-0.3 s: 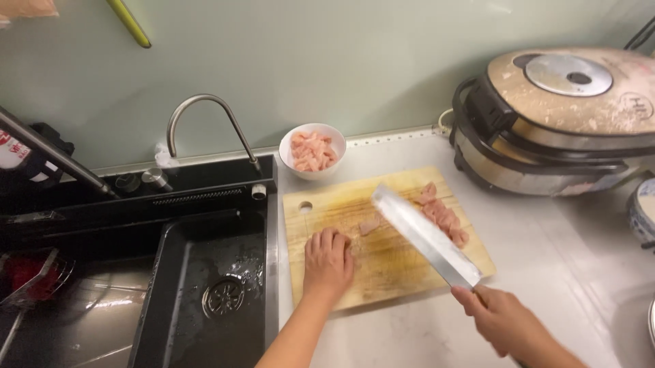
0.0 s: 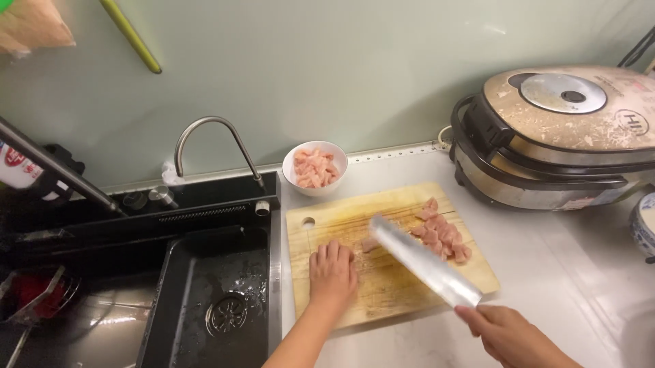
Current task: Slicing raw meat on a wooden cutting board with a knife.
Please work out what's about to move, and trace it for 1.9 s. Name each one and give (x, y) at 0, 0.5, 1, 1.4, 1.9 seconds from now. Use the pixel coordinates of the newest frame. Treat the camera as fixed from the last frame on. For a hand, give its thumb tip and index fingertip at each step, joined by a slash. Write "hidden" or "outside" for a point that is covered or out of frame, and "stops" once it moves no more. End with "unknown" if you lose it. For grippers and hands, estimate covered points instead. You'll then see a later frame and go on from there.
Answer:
steel cleaver knife: (430, 266) (455, 251) (475, 237) (479, 243) (411, 283)
small piece of raw meat: (369, 243) (380, 227) (377, 180) (409, 228) (378, 238)
left hand: (353, 266)/(351, 254) (373, 238)/(374, 219) (378, 200)/(380, 183) (401, 242)/(408, 224) (338, 262)/(339, 243)
right hand: (458, 306)/(479, 338) (473, 288)/(485, 310) (499, 282)/(512, 313) (506, 293)/(518, 324) (440, 324)/(463, 352)

